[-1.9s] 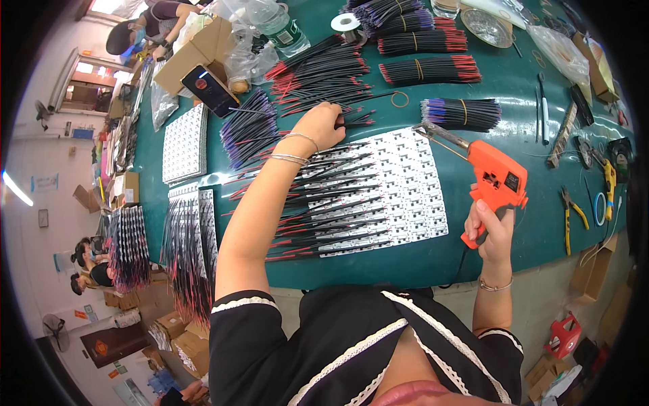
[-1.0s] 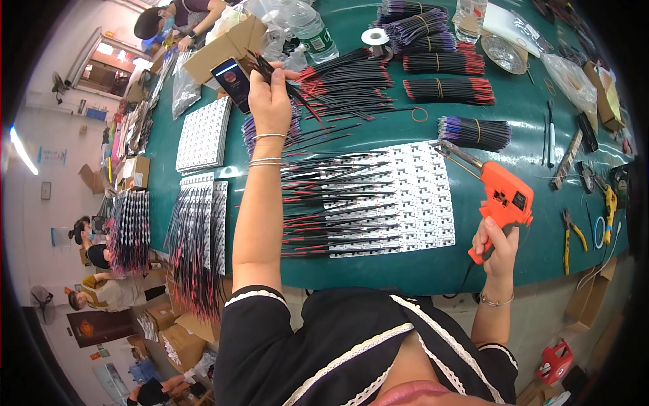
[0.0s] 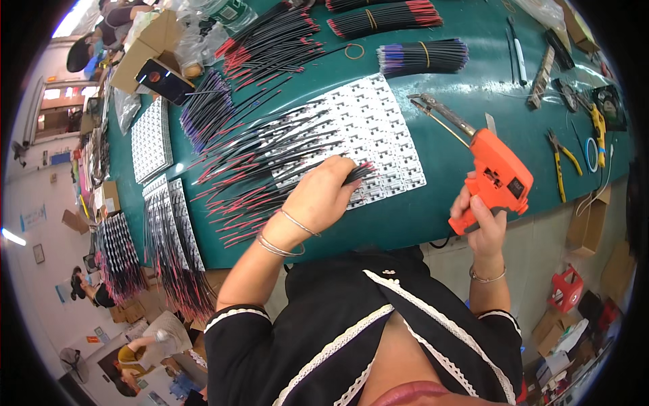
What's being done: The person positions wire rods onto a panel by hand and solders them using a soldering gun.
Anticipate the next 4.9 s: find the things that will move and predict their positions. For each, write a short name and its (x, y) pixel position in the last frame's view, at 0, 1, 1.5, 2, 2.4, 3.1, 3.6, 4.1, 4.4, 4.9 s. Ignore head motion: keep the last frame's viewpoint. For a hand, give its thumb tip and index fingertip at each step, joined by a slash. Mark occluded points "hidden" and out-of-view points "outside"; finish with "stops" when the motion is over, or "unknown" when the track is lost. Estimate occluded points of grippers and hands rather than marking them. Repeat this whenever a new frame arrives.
orange soldering gun: (496, 167) (456, 214) (441, 244) (435, 243) (440, 244) (449, 240) (445, 233) (435, 234) stops
bunch of black wires with red tips: (354, 175) (334, 202) (338, 205) (339, 203) (339, 202) (341, 200) (326, 189) (331, 190) stops
white circuit board panel: (343, 148) (322, 154) stops
left hand: (354, 182)/(350, 173) (332, 206)/(337, 193) (338, 210)/(337, 201) (338, 208)/(336, 200) (341, 207)/(337, 200) (342, 206)/(337, 199) (336, 192)/(330, 183) (340, 195)/(329, 189) stops
right hand: (474, 195)/(470, 172) (439, 244)/(434, 219) (426, 271)/(427, 255) (422, 270)/(423, 251) (426, 272)/(427, 253) (433, 267)/(431, 251) (432, 259)/(428, 246) (421, 263)/(421, 241) stops

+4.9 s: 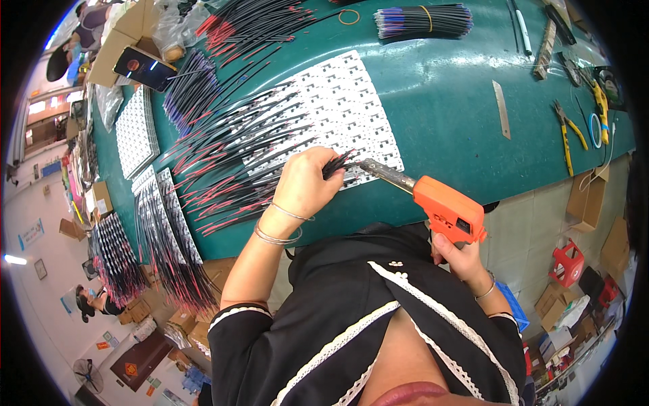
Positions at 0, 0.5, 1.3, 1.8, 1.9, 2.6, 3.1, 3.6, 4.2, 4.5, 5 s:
orange soldering gun: (446, 207) (450, 206) (461, 196) (450, 193) (447, 193) (440, 194) (447, 194) (444, 195) (453, 183) (451, 179) (445, 179)
bunch of black wires with red tips: (334, 165) (337, 167) (333, 162) (323, 156) (326, 155) (330, 155) (329, 155) (335, 153) (312, 137) (320, 133) (321, 142)
left hand: (340, 169)/(333, 163) (340, 171)/(335, 166) (340, 166)/(333, 157) (332, 157)/(326, 151) (333, 159)/(327, 152) (336, 158)/(329, 157) (335, 156)/(328, 156) (337, 156)/(327, 159) (321, 141)/(318, 131) (321, 141)/(323, 127) (331, 145)/(322, 142)
right hand: (433, 240)/(432, 217) (438, 236)/(435, 222) (447, 227)/(439, 204) (435, 226)/(434, 205) (434, 226)/(433, 203) (428, 224)/(427, 202) (434, 226)/(431, 202) (433, 225)/(430, 202) (442, 211)/(434, 197) (441, 206)/(432, 190) (432, 212)/(430, 189)

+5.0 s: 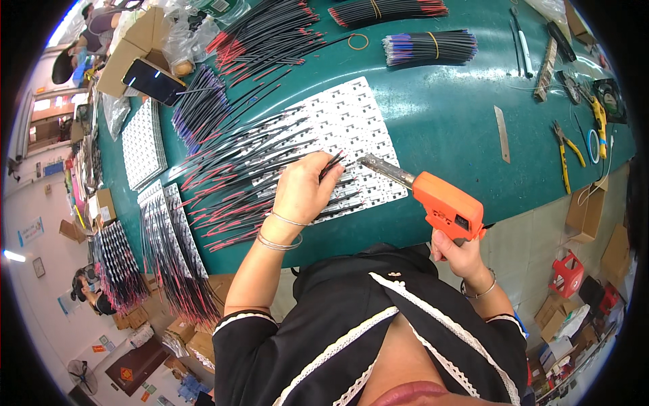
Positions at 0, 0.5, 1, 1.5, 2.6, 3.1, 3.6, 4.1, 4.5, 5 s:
orange soldering gun: (446, 203) (440, 203) (442, 203) (437, 203) (462, 199) (482, 192) (478, 187) (466, 186) (452, 192) (438, 192)
bunch of black wires with red tips: (329, 166) (331, 164) (332, 164) (333, 165) (337, 162) (133, 244) (185, 219) (265, 145) (325, 152) (329, 154)
left hand: (338, 169)/(330, 167) (341, 169)/(326, 172) (342, 167)/(324, 177) (342, 168)/(325, 176) (343, 168)/(331, 168) (111, 236)/(134, 197) (186, 211)/(189, 202) (273, 145)/(267, 135) (332, 156)/(325, 151) (333, 158)/(326, 154)
right hand: (433, 235)/(431, 212) (429, 234)/(427, 213) (431, 234)/(430, 209) (428, 234)/(425, 214) (447, 227)/(440, 212) (463, 219)/(456, 198) (462, 214)/(453, 191) (449, 214)/(444, 195) (439, 219)/(434, 206) (427, 217)/(423, 209)

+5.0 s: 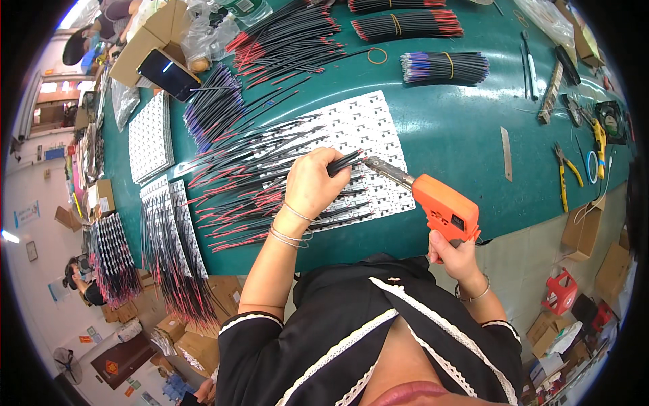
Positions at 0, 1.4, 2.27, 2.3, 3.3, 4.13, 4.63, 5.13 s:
orange soldering gun: (444, 206) (449, 206) (460, 197) (460, 196) (441, 192) (444, 193) (447, 193) (455, 190)
right hand: (433, 230)/(429, 222) (437, 230)/(433, 223) (447, 223)/(438, 207) (448, 222)/(439, 206) (431, 217)/(428, 207) (434, 218)/(431, 213) (436, 218)/(433, 213) (441, 217)/(437, 207)

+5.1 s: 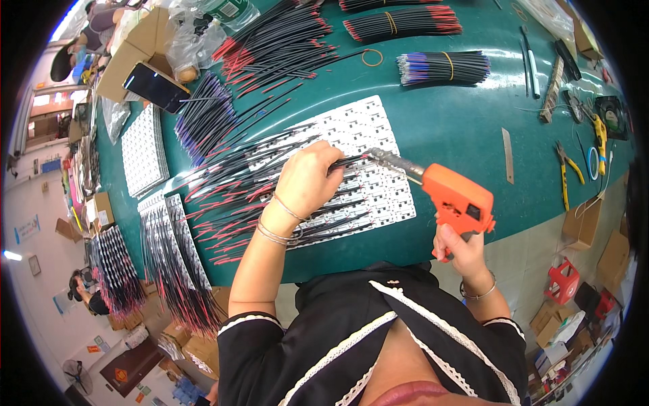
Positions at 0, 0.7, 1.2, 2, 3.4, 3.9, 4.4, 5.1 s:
orange soldering gun: (456, 197) (461, 175) (446, 185) (438, 184) (450, 167) (442, 169) (433, 170) (433, 170)
bunch of black wires with red tips: (341, 162) (325, 147) (328, 151) (332, 154) (322, 137) (326, 142) stops
left hand: (340, 168)/(339, 162) (331, 152)/(327, 143) (334, 154)/(331, 148) (337, 154)/(332, 150) (328, 141)/(327, 135) (336, 140)/(331, 137) stops
right hand: (442, 225)/(437, 214) (448, 209)/(440, 181) (436, 215)/(429, 201) (429, 215)/(427, 206) (439, 200)/(431, 183) (435, 199)/(430, 190) (425, 201)/(424, 190) (426, 200)/(424, 189)

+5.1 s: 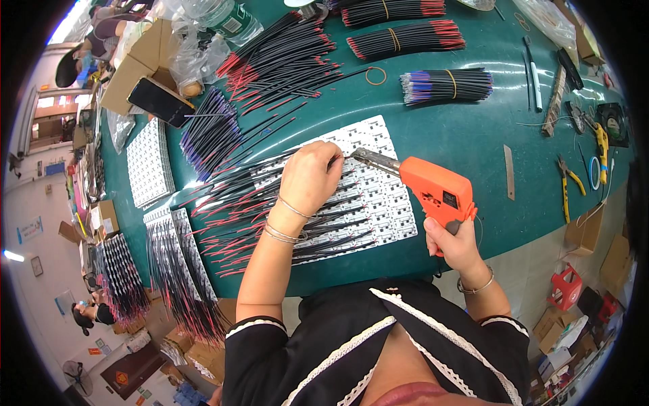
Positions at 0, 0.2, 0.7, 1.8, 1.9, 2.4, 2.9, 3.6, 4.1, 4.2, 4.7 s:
orange soldering gun: (435, 190) (444, 189) (438, 192) (450, 181) (447, 187) (438, 191) (491, 159) (444, 166) (434, 173) (433, 173) (439, 173)
bunch of black wires with red tips: (333, 160) (333, 160) (336, 160) (328, 165) (331, 164) (331, 161) (332, 160) (332, 146) (336, 149) stops
left hand: (338, 160)/(335, 159) (339, 160)/(336, 159) (340, 161)/(339, 160) (332, 166)/(327, 161) (340, 165)/(334, 159) (340, 160)/(335, 159) (339, 161)/(334, 158) (329, 149)/(332, 145) (332, 152)/(334, 148) stops
right hand: (427, 220)/(425, 208) (434, 220)/(431, 209) (430, 220)/(428, 212) (441, 216)/(436, 200) (438, 218)/(435, 207) (430, 221)/(428, 210) (473, 192)/(464, 168) (437, 198)/(430, 180) (427, 204)/(425, 193) stops

